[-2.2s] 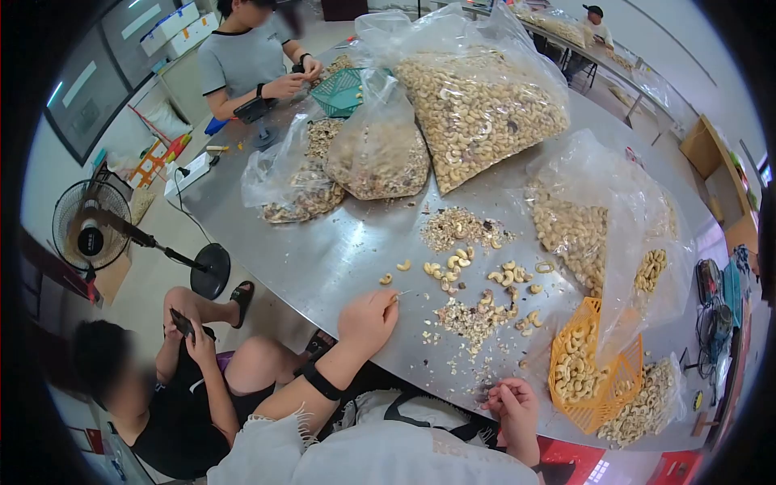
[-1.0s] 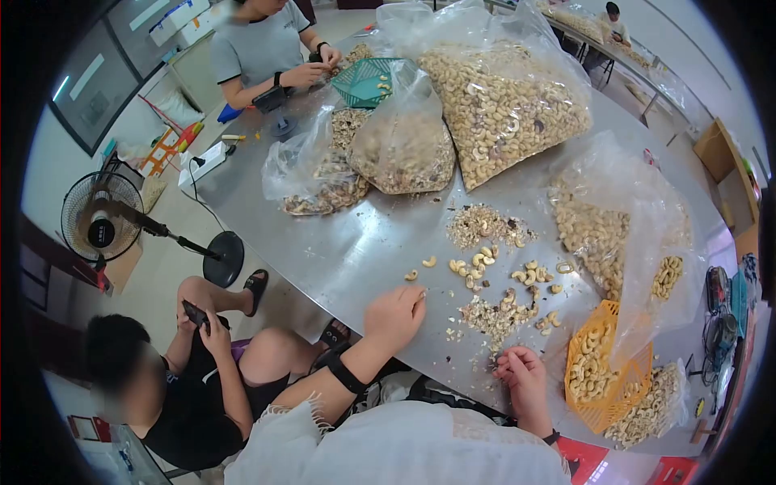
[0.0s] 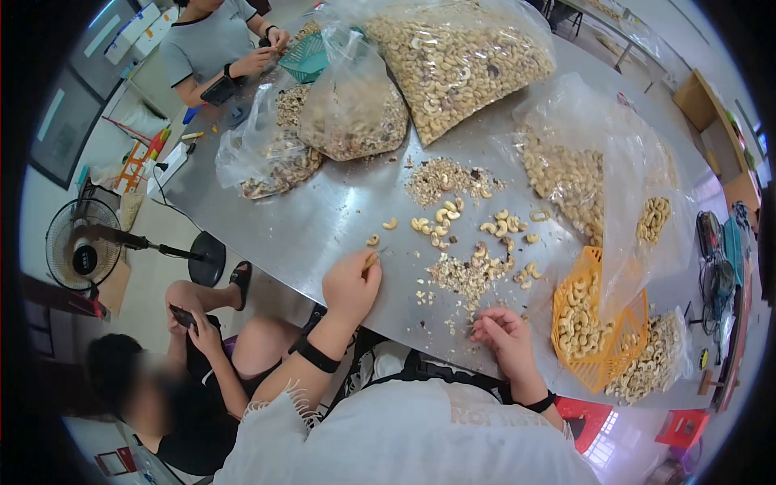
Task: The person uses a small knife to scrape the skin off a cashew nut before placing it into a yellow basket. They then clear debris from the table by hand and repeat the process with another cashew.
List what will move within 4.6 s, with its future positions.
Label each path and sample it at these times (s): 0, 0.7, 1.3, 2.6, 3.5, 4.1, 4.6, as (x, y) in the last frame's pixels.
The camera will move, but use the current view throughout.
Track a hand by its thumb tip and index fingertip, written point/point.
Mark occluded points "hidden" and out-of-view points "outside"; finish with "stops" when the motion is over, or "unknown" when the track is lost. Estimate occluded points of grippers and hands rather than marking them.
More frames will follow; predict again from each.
small wooden-handled knife: (370, 259) (379, 226) (389, 225) (439, 278) (505, 335) (504, 348) (508, 347)
cashew with a dark spot: (372, 240) hidden hidden (460, 292) (519, 345) stops
left hand: (374, 262)/(373, 254) (384, 233)/(376, 220) (393, 230)/(385, 223) (461, 301)/(454, 295) (498, 349)/(518, 325) (495, 354)/(521, 324) (493, 353)/(531, 331)
right hand: (487, 320)/(483, 315) (488, 320)/(484, 316) (488, 324)/(484, 318) (485, 340)/(483, 327) (536, 350)/(520, 342) (530, 350)/(521, 342) (523, 354)/(521, 343)

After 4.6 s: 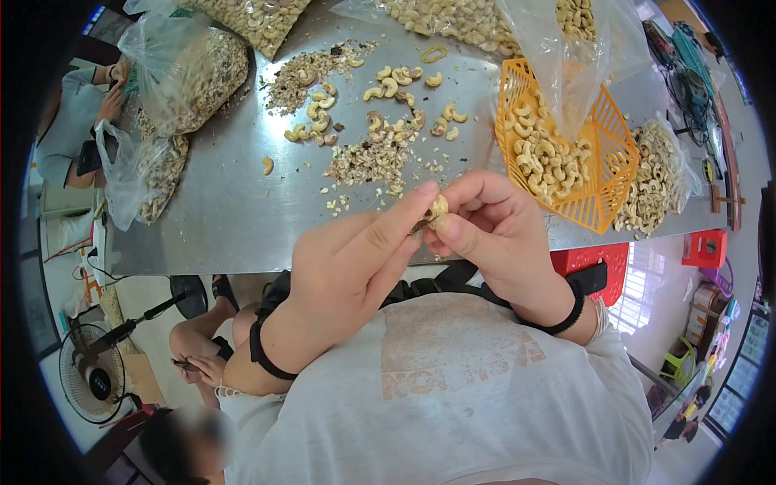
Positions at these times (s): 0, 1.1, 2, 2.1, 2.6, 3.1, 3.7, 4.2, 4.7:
small wooden-handled knife: (418, 226) (413, 218) (408, 219) (408, 216) (392, 219) (403, 224) (409, 223) (417, 248) (421, 242)
cashew with a dark spot: (436, 209) (434, 211) (433, 216) (432, 214) (433, 213) (428, 200) (437, 213) (444, 230) (449, 233)
left hand: (409, 242)/(435, 185) (411, 228)/(429, 181) (401, 233)/(416, 182) (405, 233)/(419, 184) (395, 236)/(413, 187) (397, 241)/(423, 202) (402, 238)/(426, 188) (406, 265)/(427, 195) (422, 260)/(449, 198)
right hand: (445, 226)/(438, 211) (446, 216)/(439, 209) (436, 235)/(443, 204) (436, 233)/(443, 202) (441, 232)/(445, 200) (444, 207)/(430, 183) (447, 222)/(428, 191) (449, 254)/(448, 214) (444, 258)/(455, 219)

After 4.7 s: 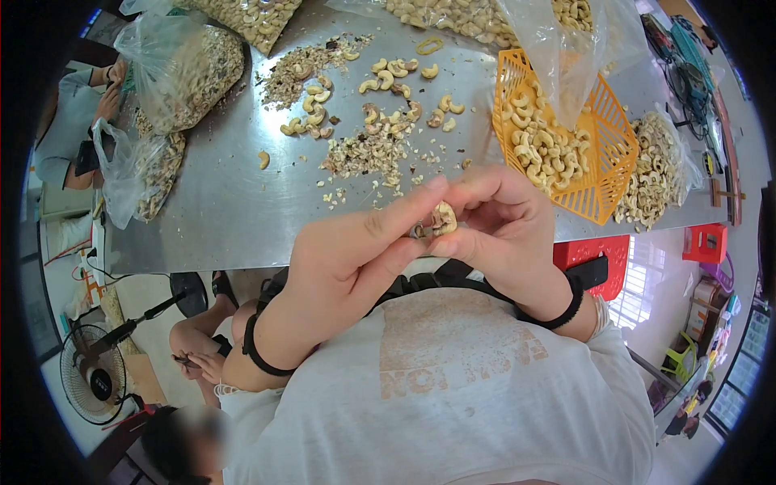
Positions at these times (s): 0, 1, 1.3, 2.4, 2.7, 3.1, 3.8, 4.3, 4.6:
small wooden-handled knife: (416, 230) hidden hidden (415, 232) (419, 227) (418, 222) (416, 213) (405, 217) (399, 204)
cashew with a dark spot: (444, 219) (445, 195) (440, 192) (443, 209) (443, 214) (438, 197) stops
left hand: (417, 249)/(443, 183) (399, 214)/(413, 172) (406, 204)/(432, 173) (412, 240)/(430, 167) (411, 241)/(441, 178) (405, 207)/(430, 168) (405, 225)/(427, 171) (414, 234)/(428, 168) (394, 215)/(417, 171)
right hand: (440, 245)/(450, 206) (439, 222)/(442, 190) (431, 215)/(437, 187) (443, 235)/(436, 180) (439, 239)/(440, 192) (434, 215)/(434, 173) (451, 217)/(432, 189) (467, 199)/(435, 181) (465, 202)/(431, 191)

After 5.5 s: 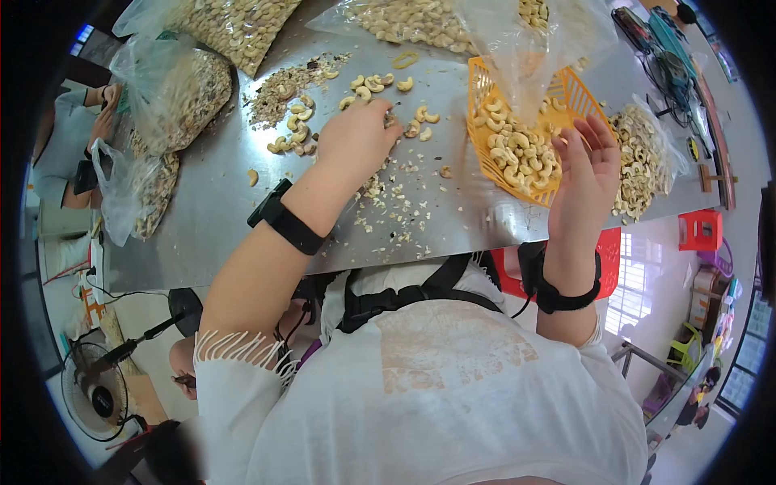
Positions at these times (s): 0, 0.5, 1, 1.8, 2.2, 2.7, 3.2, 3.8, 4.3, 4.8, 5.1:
small wooden-handled knife: (376, 187) (380, 176) (407, 212) (415, 213) (403, 195) (408, 211) (403, 211) (400, 212) (397, 207) (394, 196) (398, 204)
cashew with brown skin: (403, 149) (420, 174) (432, 204) (430, 201) (424, 198) (426, 207) (425, 203) (421, 209) (419, 206) (416, 204) (429, 192)
left hand: (399, 127)/(385, 109) (409, 193)/(409, 163) (406, 225)/(415, 169) (406, 227)/(430, 174) (394, 215)/(411, 168) (396, 222)/(418, 180) (398, 225)/(415, 179) (395, 227)/(417, 181) (391, 226)/(408, 179) (383, 214)/(400, 175) (395, 224)/(409, 175)
right hand: (575, 132)/(585, 117) (457, 163)/(440, 146) (448, 178)/(429, 171) (434, 206)/(427, 165) (427, 207)/(424, 169) (424, 222)/(424, 179) (421, 226)/(431, 182) (419, 237)/(430, 188) (420, 234)/(429, 185) (421, 225)/(416, 181) (439, 194)/(418, 160)

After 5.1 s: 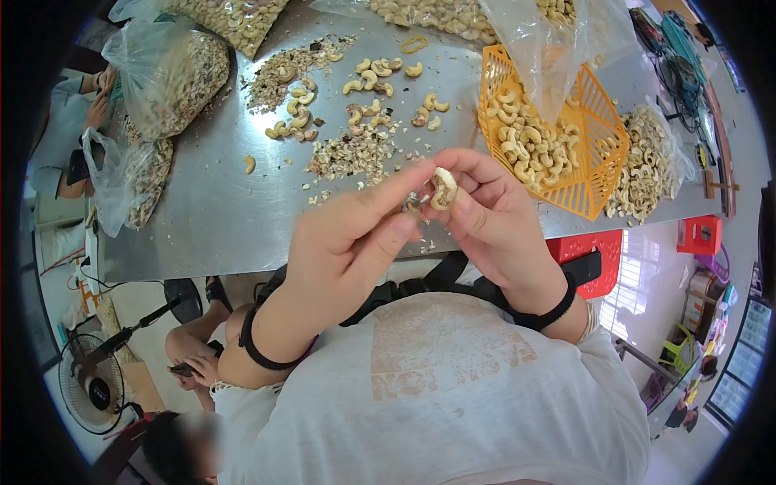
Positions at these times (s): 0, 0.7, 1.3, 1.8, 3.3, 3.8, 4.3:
small wooden-handled knife: (411, 204) (417, 215) (421, 225) (413, 223) (403, 211) (416, 218) hidden
cashew with brown skin: (443, 189) (443, 205) (443, 212) (439, 210) (431, 196) (437, 200) (432, 194)
left hand: (406, 224)/(424, 171) (409, 232)/(437, 184) (412, 244)/(435, 195) (404, 242)/(428, 188) (401, 226)/(414, 164) (406, 234)/(421, 167) (404, 209)/(425, 158)
right hand: (457, 195)/(434, 155) (452, 221)/(445, 176) (445, 233)/(451, 182) (441, 233)/(446, 182) (446, 205)/(421, 168) (440, 224)/(419, 184) (424, 219)/(426, 170)

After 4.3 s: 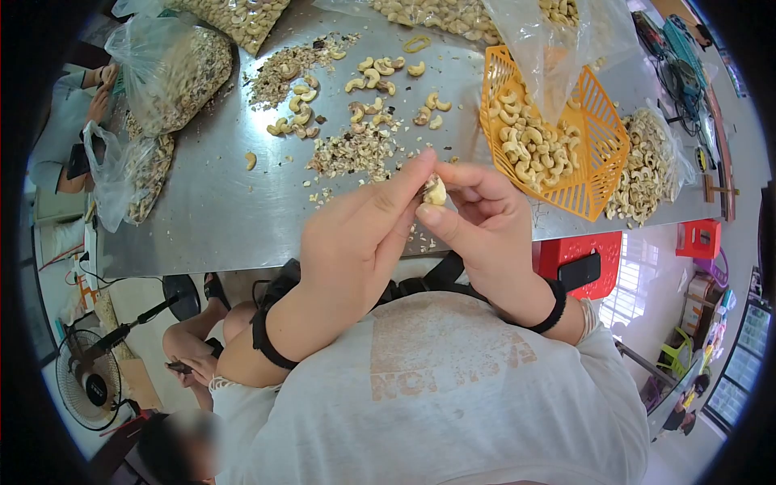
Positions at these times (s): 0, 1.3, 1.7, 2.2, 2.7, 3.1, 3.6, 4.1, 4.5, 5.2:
small wooden-handled knife: hidden hidden (400, 216) (407, 215) (391, 185) (410, 201) (408, 217) (417, 213) (416, 211) (413, 207)
cashew with brown skin: (434, 192) (427, 202) (427, 206) (421, 215) (426, 190) (437, 182) (440, 208) (440, 211) (435, 202) (436, 210)
left hand: (406, 206)/(428, 155) (399, 208)/(427, 168) (395, 232)/(417, 173) (384, 218)/(412, 183) (387, 209)/(400, 157) (405, 219)/(415, 153) (400, 234)/(419, 172) (407, 230)/(433, 171) (401, 212)/(430, 168) (396, 222)/(423, 179)
right hand: (426, 216)/(428, 168) (422, 228)/(431, 182) (421, 237)/(427, 191) (414, 237)/(426, 204) (436, 212)/(422, 173) (453, 194)/(420, 159) (449, 221)/(427, 187) (450, 230)/(428, 188) (437, 217)/(423, 185) (434, 231)/(428, 194)

